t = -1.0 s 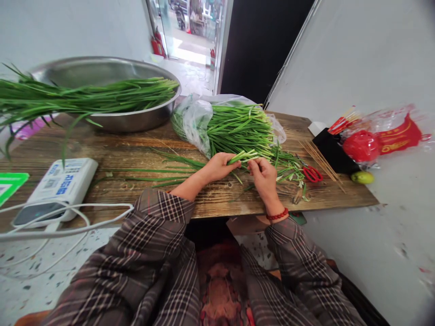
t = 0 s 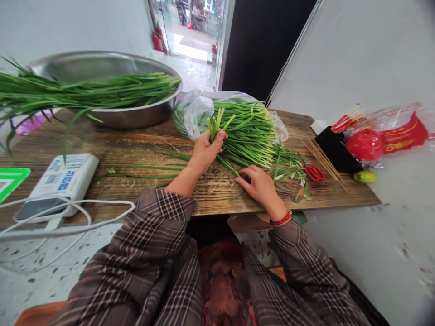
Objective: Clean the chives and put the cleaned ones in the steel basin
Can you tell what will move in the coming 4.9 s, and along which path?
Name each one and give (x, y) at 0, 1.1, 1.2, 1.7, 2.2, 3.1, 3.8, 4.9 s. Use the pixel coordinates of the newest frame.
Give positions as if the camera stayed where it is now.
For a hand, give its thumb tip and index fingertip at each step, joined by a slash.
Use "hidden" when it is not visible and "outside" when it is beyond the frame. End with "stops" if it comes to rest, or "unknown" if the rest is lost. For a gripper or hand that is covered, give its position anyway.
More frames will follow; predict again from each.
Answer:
small bunch of green chives: (215, 130) (235, 154) (236, 155) (233, 150) (234, 152) (226, 140) (226, 140) (231, 145)
left hand: (226, 131)/(225, 138) (241, 161)/(234, 164) (241, 162)/(234, 164) (238, 156)/(236, 162) (239, 158)/(236, 165) (234, 145)/(230, 150) (233, 144)/(231, 149) (237, 150)/(236, 155)
right hand: (238, 178)/(238, 177) (245, 163)/(248, 154) (247, 164)/(247, 154) (275, 159)/(271, 154) (249, 157)/(253, 141) (292, 162)/(302, 150) (251, 170)/(253, 169) (251, 169)/(246, 165)

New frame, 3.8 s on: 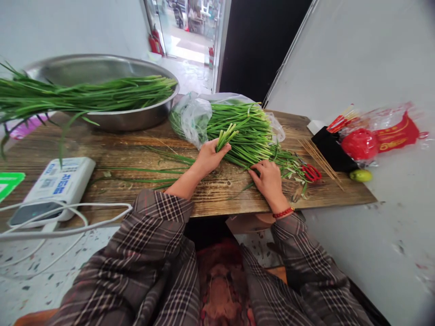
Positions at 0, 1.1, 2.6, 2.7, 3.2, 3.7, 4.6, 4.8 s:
small bunch of green chives: (223, 141) (228, 147) (232, 150) (232, 151) (234, 156) (235, 156) (237, 161) (238, 163)
left hand: (230, 145)/(229, 151) (235, 151)/(233, 156) (237, 153)/(237, 156) (238, 154)/(239, 157) (238, 160)/(232, 164) (236, 161)/(232, 164) (235, 164)/(237, 165) (236, 165)/(238, 164)
right hand: (249, 171)/(251, 170) (249, 169)/(244, 166) (247, 160)/(245, 158) (250, 158)/(248, 157) (242, 162)/(247, 153) (258, 159)/(258, 152) (249, 158)/(245, 162) (262, 152)/(256, 157)

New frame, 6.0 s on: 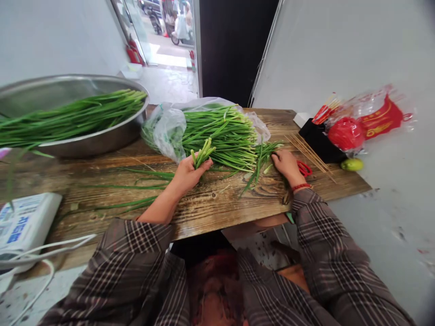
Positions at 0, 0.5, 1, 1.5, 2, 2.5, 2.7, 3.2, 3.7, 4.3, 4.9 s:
small bunch of green chives: (200, 158) (195, 153) (204, 145) (213, 136) (210, 150) (217, 153) stops
left hand: (213, 162)/(211, 166) (206, 155)/(205, 163) unknown
right hand: (274, 155)/(272, 155) (248, 172)/(246, 169) (249, 168)/(246, 167) (256, 150)/(250, 155) (245, 138)/(238, 145) (243, 146)/(237, 146) (232, 157)/(232, 143) (267, 135)/(264, 132) (235, 157)/(233, 154) (261, 134)/(259, 139) (246, 145)/(243, 144)

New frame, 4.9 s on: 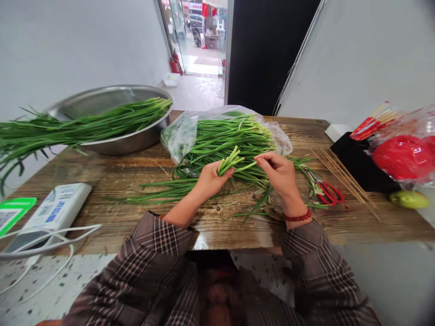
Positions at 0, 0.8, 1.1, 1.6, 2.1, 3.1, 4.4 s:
small bunch of green chives: (227, 165) (234, 173) (235, 175) (227, 164) (219, 158) (232, 171) (230, 168)
left hand: (233, 170)/(233, 174) (239, 177)/(237, 181) (231, 180)/(235, 181) (219, 169)/(224, 166) (225, 161)/(224, 164) (238, 175)/(236, 178) (235, 173)/(231, 179)
right hand: (259, 159)/(256, 158) (253, 164)/(249, 169) (276, 153)/(268, 166) (278, 153)/(261, 146) (259, 174)/(259, 178) (251, 168)/(250, 170) (269, 157)/(264, 155)

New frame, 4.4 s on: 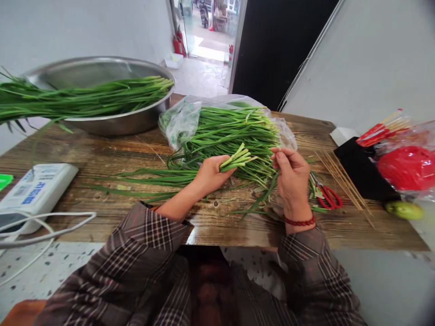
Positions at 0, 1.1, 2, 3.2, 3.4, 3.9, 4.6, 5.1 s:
small bunch of green chives: (231, 162) (233, 166) (233, 165) (233, 167) (235, 167) (235, 167) (232, 165) (236, 172)
right hand: (276, 155)/(270, 152) (262, 153)/(258, 159) (260, 161)/(255, 166) (245, 171)/(243, 160) (248, 171)/(243, 158) (247, 173)/(244, 153) (248, 169)/(246, 166) (248, 164)/(247, 167)

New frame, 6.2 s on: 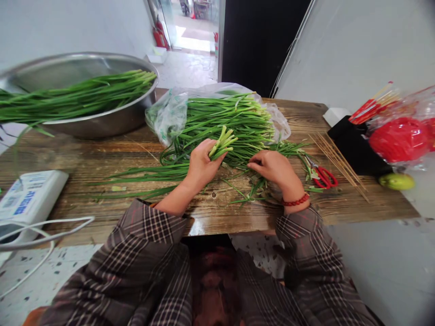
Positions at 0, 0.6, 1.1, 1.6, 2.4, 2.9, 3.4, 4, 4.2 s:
small bunch of green chives: (219, 149) (229, 160) (222, 149) (222, 149) (214, 144) (216, 142) (226, 152) stops
left hand: (228, 150)/(223, 154) (234, 162)/(233, 161) (229, 156)/(227, 160) (229, 156)/(227, 158) (224, 145)/(223, 145) (225, 142)/(223, 144) (233, 157)/(230, 162) stops
right hand: (249, 165)/(251, 167) (242, 156)/(240, 157) (246, 152)/(245, 149) (254, 143)/(253, 137) (245, 150)/(246, 145) (246, 149)/(244, 146) (260, 139)/(252, 139) (245, 147)/(245, 148) (239, 155)/(244, 147)

